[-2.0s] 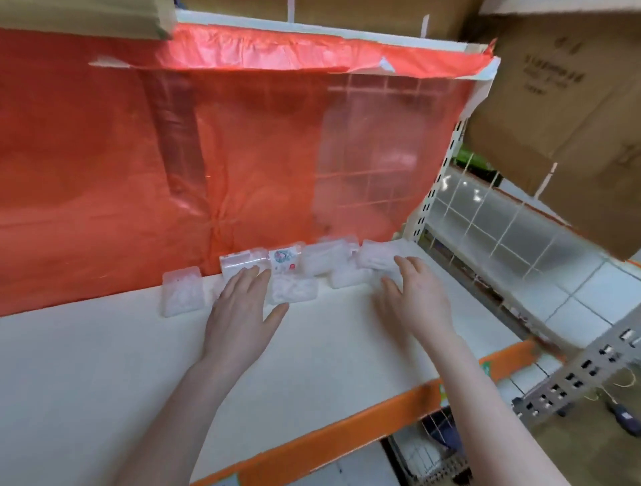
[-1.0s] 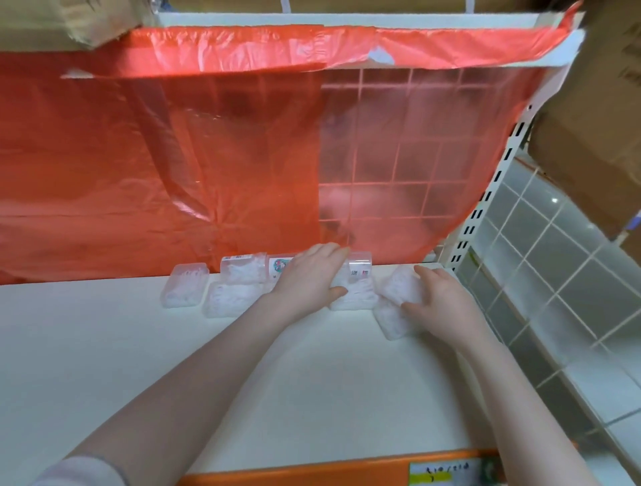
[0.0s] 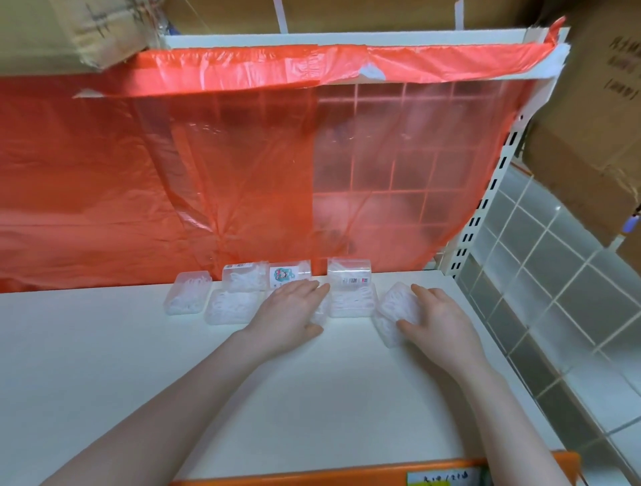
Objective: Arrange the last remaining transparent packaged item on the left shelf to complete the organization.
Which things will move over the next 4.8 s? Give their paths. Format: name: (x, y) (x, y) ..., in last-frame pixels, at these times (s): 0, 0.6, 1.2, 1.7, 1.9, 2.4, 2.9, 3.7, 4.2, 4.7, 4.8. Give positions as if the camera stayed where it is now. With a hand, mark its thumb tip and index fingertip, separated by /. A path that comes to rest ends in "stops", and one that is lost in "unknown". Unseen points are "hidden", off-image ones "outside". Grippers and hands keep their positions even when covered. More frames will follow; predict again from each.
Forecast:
clear flat box of floss picks: (319, 309) (296, 313) (138, 388) outside outside outside outside outside outside outside outside
clear flat box of floss picks: (400, 305) (389, 311) (259, 349) outside outside outside outside outside outside outside outside
left hand: (323, 317)/(330, 276) (303, 332)/(304, 282) (151, 404)/(153, 341) outside outside outside outside outside outside outside outside
right hand: (403, 319)/(411, 289) (394, 327)/(401, 291) (258, 369)/(261, 318) outside outside outside outside outside outside outside outside

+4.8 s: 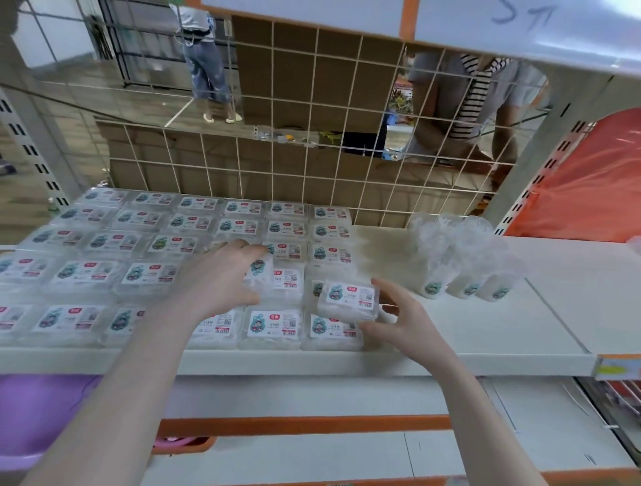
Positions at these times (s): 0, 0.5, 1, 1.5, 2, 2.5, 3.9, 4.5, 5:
clear flat box of floss picks: (258, 271) (260, 274) (235, 285) (53, 378) outside outside outside outside outside
clear flat box of floss picks: (349, 300) (337, 290) (333, 282) (327, 283) stops
left hand: (256, 292)/(270, 245) (258, 298)/(271, 245) (238, 307)/(241, 246) (104, 381)/(47, 337) (6, 326)/outside (36, 303)/outside (40, 322)/outside (40, 305)/outside (51, 311)/outside
right hand: (360, 324)/(369, 278) (349, 309)/(348, 272) (340, 298)/(340, 271) (237, 288)/(234, 263) (142, 266)/(152, 248) (137, 264)/(154, 253) (142, 266)/(151, 248) (144, 260)/(153, 242) (193, 284)/(198, 262)

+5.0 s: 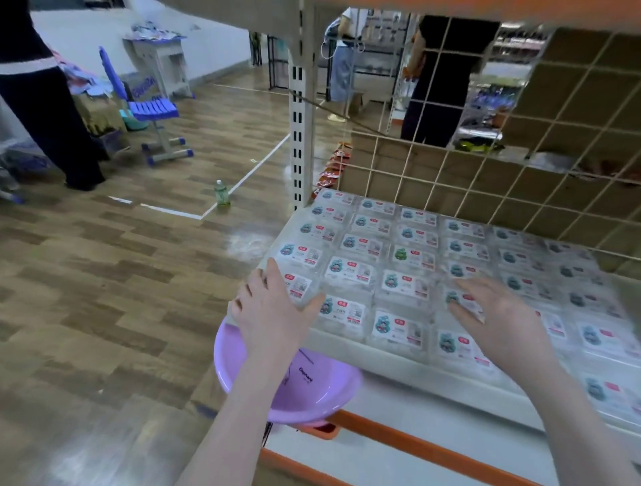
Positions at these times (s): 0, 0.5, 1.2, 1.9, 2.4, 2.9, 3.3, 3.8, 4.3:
left hand: (321, 298)/(267, 263) (414, 330)/(372, 284) outside outside outside outside outside outside outside
right hand: (451, 306)/(452, 283) (626, 402)/(638, 375) outside outside outside outside outside outside outside

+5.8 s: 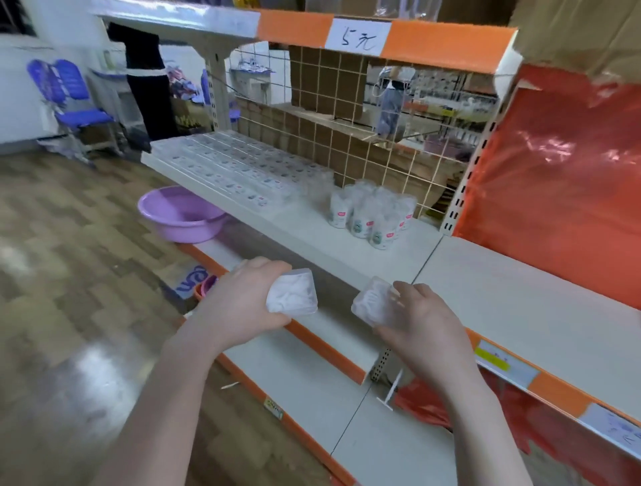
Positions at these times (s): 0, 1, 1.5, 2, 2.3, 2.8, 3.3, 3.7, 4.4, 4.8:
clear flat box of floss picks: (292, 293) (169, 190) (152, 158) (159, 148) (162, 148) (159, 144) stops
clear flat box of floss picks: (376, 303) (227, 184) (189, 165) (183, 161) (179, 160) (173, 156) (158, 133) (173, 153) stops
left hand: (291, 313)/(294, 264) (159, 190)/(167, 164) (139, 157)/(153, 135) (143, 145)/(157, 127) (147, 144)/(161, 127) (141, 140)/(157, 124) stops
right hand: (382, 316)/(391, 293) (228, 192)/(238, 174) (186, 173)/(203, 158) (181, 169)/(197, 157) (177, 167)/(194, 158) (172, 163)/(190, 150) (158, 144)/(172, 129) (172, 167)/(194, 152) (176, 165)/(188, 154) (176, 165)/(185, 155)

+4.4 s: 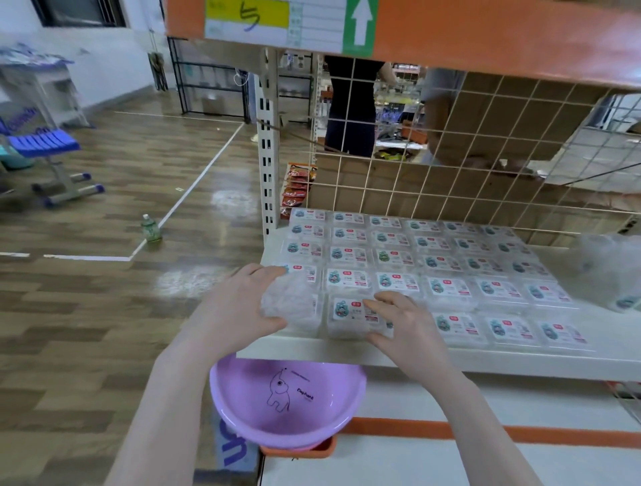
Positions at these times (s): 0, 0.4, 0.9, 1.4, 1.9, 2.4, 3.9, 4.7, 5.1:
clear flat box of floss picks: (288, 298) (285, 297) (300, 312) (355, 311) (404, 289) (408, 292) (394, 283) (392, 287) (396, 289)
left hand: (287, 314)/(289, 259) (281, 312)/(285, 258) (289, 333)/(302, 274) (359, 330)/(367, 275) (428, 299)/(424, 253) (434, 301)/(427, 262) (400, 289)/(442, 261) (404, 297)/(436, 260) (424, 308)/(426, 268)
right hand: (364, 331)/(362, 298) (363, 331)/(359, 301) (407, 350)/(416, 324) (470, 330)/(478, 310) (497, 294)/(498, 286) (495, 294)/(496, 284) stops

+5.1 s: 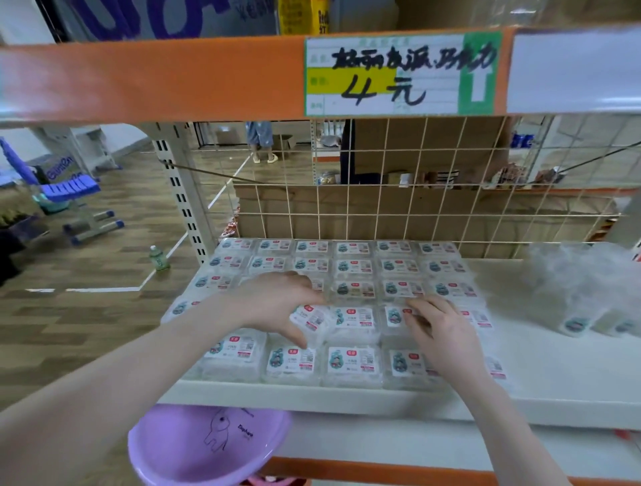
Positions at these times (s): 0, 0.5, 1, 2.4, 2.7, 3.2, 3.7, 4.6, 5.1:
clear flat box of floss picks: (311, 320) (297, 316) (299, 314) (299, 314) hidden hidden hidden hidden hidden
left hand: (311, 344)/(328, 297) (321, 375)/(310, 316) (314, 372)/(307, 329) outside outside outside outside outside outside
right hand: (408, 318)/(409, 306) (407, 319)/(408, 309) (408, 330)/(409, 320) outside outside outside outside outside outside

